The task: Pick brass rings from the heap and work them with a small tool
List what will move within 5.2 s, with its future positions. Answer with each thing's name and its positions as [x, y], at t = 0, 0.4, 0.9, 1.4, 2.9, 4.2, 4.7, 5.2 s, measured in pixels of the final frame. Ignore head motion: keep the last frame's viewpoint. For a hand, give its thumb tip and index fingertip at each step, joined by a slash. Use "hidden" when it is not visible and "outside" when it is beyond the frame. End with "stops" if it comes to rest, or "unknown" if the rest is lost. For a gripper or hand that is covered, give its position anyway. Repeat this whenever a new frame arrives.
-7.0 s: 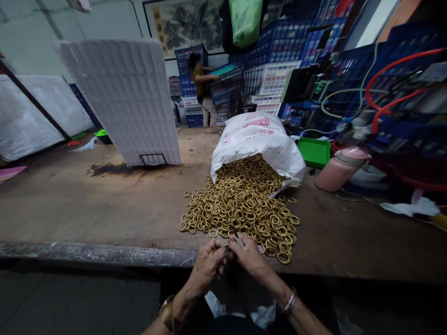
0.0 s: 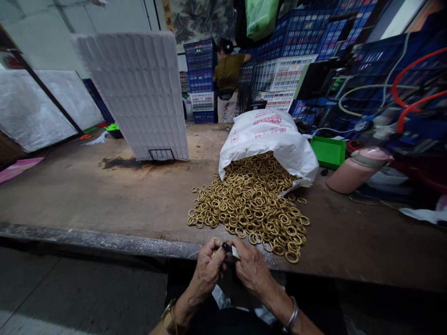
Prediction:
small blade tool with white-wrapped handle: [233, 249] [231, 248] [241, 223] [247, 223] [244, 239] [229, 220] [244, 223] [242, 231]
bunch of brass rings: hidden hidden [211, 265] [214, 257] hidden [215, 259] [218, 241] [216, 244]
left hand: [227, 246]/[223, 255] [225, 251]/[223, 261] [217, 243]/[219, 245] [221, 238]/[220, 243] [235, 235]/[232, 243] [220, 238]/[223, 241] [230, 232]/[227, 229] [226, 236]/[229, 238]
right hand: [243, 261]/[231, 251] [243, 258]/[232, 250] [250, 228]/[244, 221] [253, 228]/[245, 221] [244, 242]/[240, 245] [240, 225]/[232, 219] [232, 223]/[228, 225] [231, 230]/[227, 230]

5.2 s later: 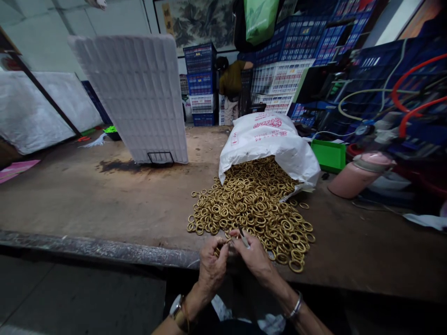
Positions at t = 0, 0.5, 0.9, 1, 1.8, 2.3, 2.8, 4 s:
small blade tool with white-wrapped handle: [244, 239] [243, 242] [238, 246] [234, 249] [235, 233] [238, 228] [243, 239] [244, 234]
bunch of brass rings: [217, 252] hidden hidden hidden [218, 278] [214, 271] [216, 244] hidden
left hand: [227, 244]/[230, 246] [231, 246]/[232, 251] [231, 244]/[228, 251] [230, 245]/[228, 252] [224, 251]/[225, 259] [219, 247]/[224, 250] [229, 235]/[229, 241] [232, 238]/[232, 246]
right hand: [232, 238]/[228, 238] [231, 240]/[234, 247] [238, 248]/[235, 252] [241, 255]/[233, 254] [245, 238]/[238, 231] [241, 231]/[236, 230] [234, 234]/[237, 245] [233, 234]/[236, 238]

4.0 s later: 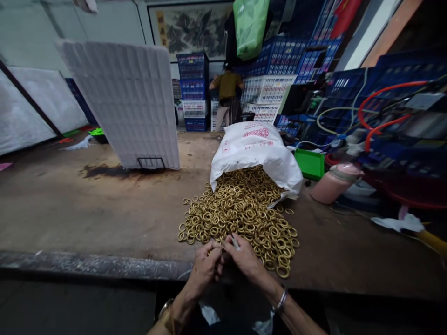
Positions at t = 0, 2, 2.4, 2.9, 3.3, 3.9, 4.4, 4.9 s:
small blade tool with white-wrapped handle: [235, 242] [229, 250] [229, 248] [232, 257] [237, 258] [237, 256] [225, 264] [227, 264]
brass ring: hidden hidden hidden [226, 256] [224, 259] [224, 261] [219, 266] [220, 268]
right hand: [224, 242]/[227, 247] [237, 257]/[231, 245] [240, 255]/[232, 245] [238, 262]/[230, 254] [227, 253]/[227, 262] [229, 255]/[225, 261] [235, 275]/[224, 266] [233, 273]/[225, 270]

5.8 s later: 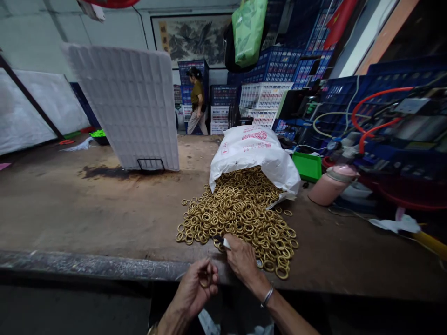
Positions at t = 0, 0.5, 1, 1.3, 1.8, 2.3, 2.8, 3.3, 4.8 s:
small blade tool with white-wrapped handle: [224, 242] [234, 250] [233, 247] [230, 254] [227, 262] [235, 250] [235, 253] [233, 254] [235, 257]
brass ring: hidden [220, 254] [223, 261] [221, 261] [218, 265] [221, 266] hidden hidden hidden
left hand: [209, 256]/[208, 268] [224, 266]/[227, 254] [222, 266]/[226, 265] [223, 263]/[223, 271] [219, 260]/[219, 269] [218, 266]/[220, 278] [210, 260]/[215, 265] [206, 255]/[214, 267] [218, 258]/[216, 271]
right hand: [231, 246]/[225, 246] [224, 255]/[225, 262] [223, 253]/[221, 259] [222, 254]/[223, 264] [229, 267]/[224, 270] [240, 255]/[234, 255] [237, 257]/[235, 251] [241, 259]/[236, 256] [222, 258]/[222, 261]

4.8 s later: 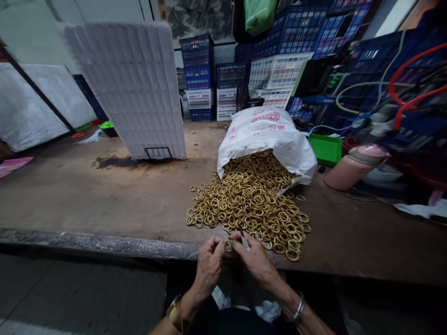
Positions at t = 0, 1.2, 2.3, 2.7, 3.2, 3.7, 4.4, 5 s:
small blade tool with white-wrapped handle: [244, 240] [232, 249] [238, 228] [250, 226] [244, 234] [245, 231] [243, 235] [232, 250]
bunch of brass rings: hidden hidden [216, 263] [221, 252] hidden hidden hidden hidden
brass ring: hidden hidden hidden hidden [231, 242] [231, 242] [229, 245] [225, 250]
left hand: [227, 240]/[226, 252] [227, 244]/[224, 250] [221, 244]/[223, 245] [225, 237]/[226, 241] [229, 238]/[227, 242] [229, 242]/[229, 244] [226, 244]/[227, 253] [224, 244]/[222, 250]
right hand: [232, 241]/[232, 243] [241, 259]/[230, 253] [249, 232]/[243, 228] [240, 225]/[241, 232] [232, 237]/[236, 243] [231, 236]/[229, 236] [229, 238]/[232, 247] [243, 263]/[230, 255]

